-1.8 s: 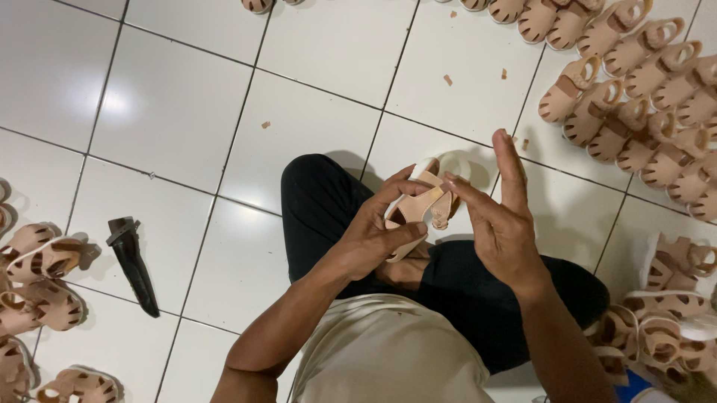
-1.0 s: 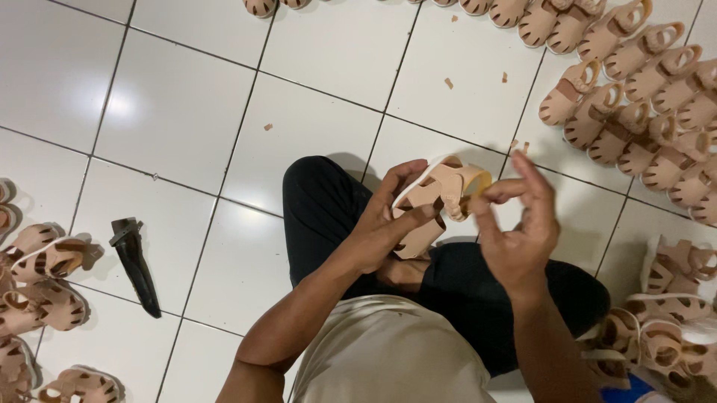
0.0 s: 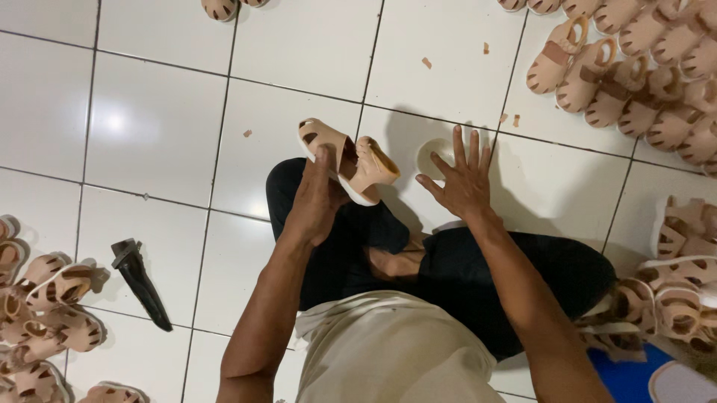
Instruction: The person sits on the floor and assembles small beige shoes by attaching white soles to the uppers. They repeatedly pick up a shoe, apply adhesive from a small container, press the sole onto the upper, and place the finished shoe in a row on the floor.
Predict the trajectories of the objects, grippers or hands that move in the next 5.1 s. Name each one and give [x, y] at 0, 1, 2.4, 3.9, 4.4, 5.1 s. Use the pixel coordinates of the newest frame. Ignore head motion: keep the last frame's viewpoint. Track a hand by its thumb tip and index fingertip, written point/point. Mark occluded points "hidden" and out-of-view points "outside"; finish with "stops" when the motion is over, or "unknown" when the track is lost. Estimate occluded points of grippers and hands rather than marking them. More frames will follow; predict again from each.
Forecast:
small beige sandal with white sole: [347, 160] [344, 140] [354, 147] [366, 151] [373, 173] [409, 213]
left hand: [323, 152]/[336, 144] [321, 120]/[330, 132] [338, 130]/[333, 135] [357, 139]/[342, 138] [374, 182]/[355, 148] [406, 192]/[400, 175]
right hand: [415, 179]/[430, 155] [402, 191]/[376, 164] [386, 195]/[379, 168] [396, 198]/[394, 178] [415, 190]/[440, 147] [429, 209]/[439, 160]

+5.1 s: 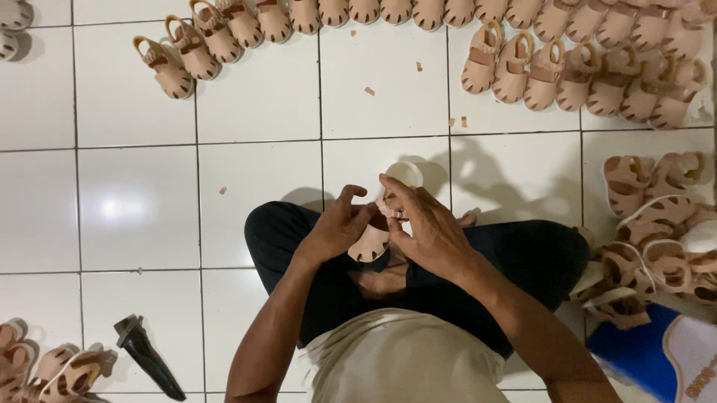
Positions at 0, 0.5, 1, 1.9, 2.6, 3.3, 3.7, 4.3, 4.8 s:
small beige sandal with white sole: [374, 229] [415, 133] [436, 93] [447, 61] stops
small beige sandal with white sole: hidden hidden hidden hidden [571, 157] [415, 186] [398, 191] [366, 201] [345, 193]
left hand: [372, 211]/[365, 196] [336, 196]/[335, 188] [297, 199]/[319, 195] [299, 203]/[319, 199] [444, 197]/[447, 172] [397, 177]/[401, 155] [406, 219]/[387, 167] [374, 216]/[366, 181] [354, 216]/[340, 177]
right hand: [391, 222]/[384, 175] [426, 128]/[404, 91] [421, 122]/[462, 80] [573, 196]/[613, 166] [598, 154]/[633, 122] [429, 189]/[446, 151] [416, 185]/[425, 138] [406, 183]/[411, 154] [402, 203]/[414, 198]

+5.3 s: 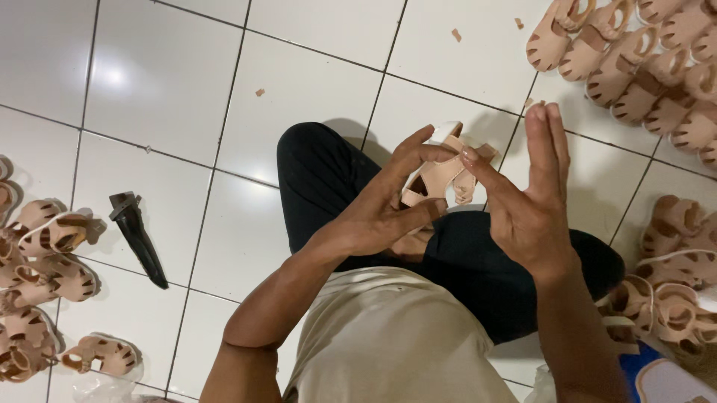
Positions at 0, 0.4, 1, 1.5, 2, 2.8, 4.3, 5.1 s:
small beige sandal with white sole: [446, 170] [448, 173] [448, 168] [456, 159] [440, 179] [370, 102] [392, 88] [393, 93]
left hand: [436, 209]/[452, 156] [440, 211]/[455, 156] [443, 209]/[453, 151] [447, 164]/[442, 116] [395, 133]/[422, 121] [349, 94]/[362, 94] [374, 80]/[368, 64] [382, 89]/[370, 73]
right hand: [486, 172]/[462, 159] [500, 180]/[467, 168] [507, 177]/[529, 141] [481, 180]/[561, 130] [467, 159]/[478, 110] [439, 167]/[453, 162] [424, 141]/[418, 115] [423, 152]/[421, 129]

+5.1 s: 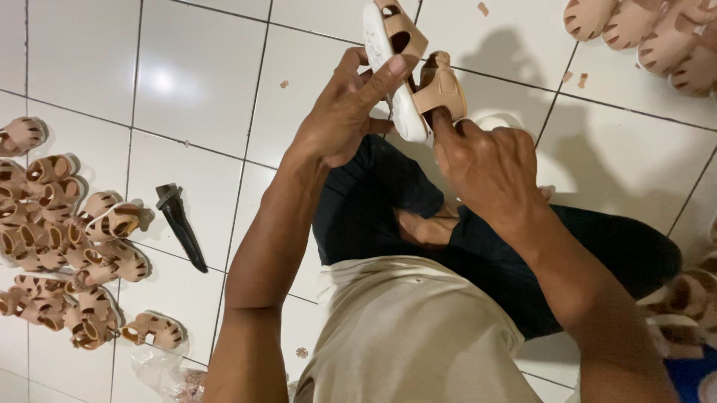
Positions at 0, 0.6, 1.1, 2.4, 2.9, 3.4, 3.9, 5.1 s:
small beige sandal with white sole: [412, 74] [417, 150] [448, 165] outside outside stops
small beige sandal with white sole: outside outside outside outside outside [604, 130] [464, 136] [471, 137]
left hand: [395, 67]/[387, 54] [401, 134]/[411, 107] [439, 146]/[445, 136] [405, 128]/[405, 127] [447, 133]/[447, 129] [531, 143]/[521, 113] [448, 108]/[503, 120] [460, 186]/[474, 130]
right hand: [445, 133]/[442, 109] [447, 143]/[479, 67] [476, 164]/[473, 108] [559, 24]/outside outside [597, 146]/[702, 69] [531, 124]/[601, 43] [475, 163]/[494, 148]

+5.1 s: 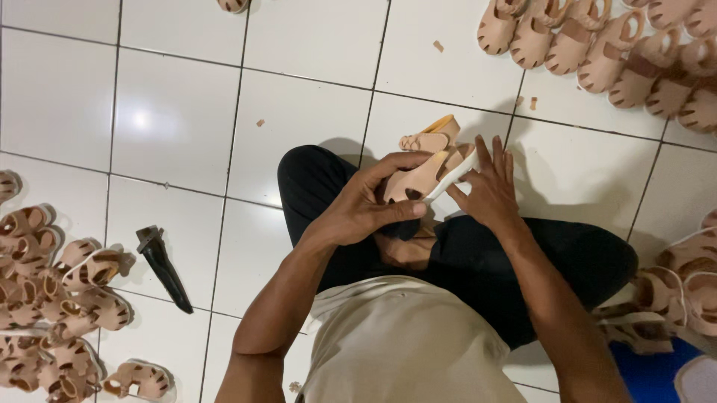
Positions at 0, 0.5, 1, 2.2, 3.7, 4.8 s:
small beige sandal with white sole: [428, 166] [440, 178] [437, 178] [437, 206] [374, 119] [363, 135]
left hand: [422, 211]/[429, 160] [435, 224]/[451, 171] [433, 225]/[450, 169] [428, 228]/[428, 215] [327, 89]/[355, 87] [313, 110]/[355, 80]
right hand: [443, 184]/[458, 169] [468, 170]/[490, 120] [478, 175]/[455, 173] [466, 173]/[464, 118] [430, 176]/[457, 124] [436, 184]/[447, 173]

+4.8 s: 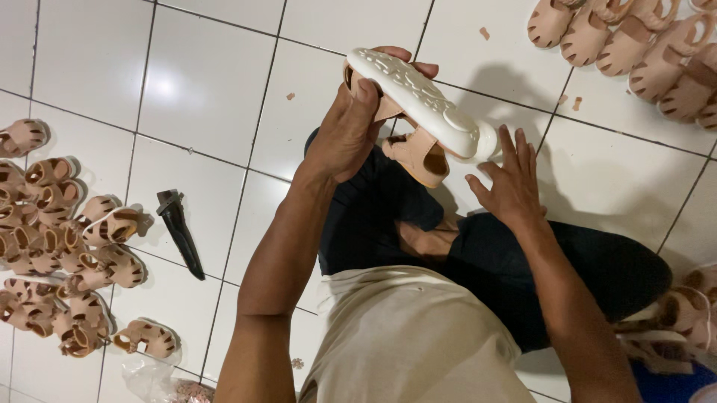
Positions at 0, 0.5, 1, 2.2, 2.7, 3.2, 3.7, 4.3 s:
small beige sandal with white sole: [410, 114] [428, 128] [432, 133] [465, 137] [481, 158] [486, 60] [513, 8] [513, 6]
left hand: [365, 81]/[407, 56] [401, 104]/[423, 72] [413, 116]/[429, 80] [434, 154]/[429, 115] [453, 212]/[474, 174] [501, 92]/[470, 55] [507, 45]/outside [435, 89]/[422, 54]
right hand: [466, 178]/[478, 168] [482, 189]/[462, 171] [475, 189]/[466, 183] [511, 126]/[541, 69] [503, 133]/[512, 97] [598, 124]/[625, 100] [695, 264]/outside outside

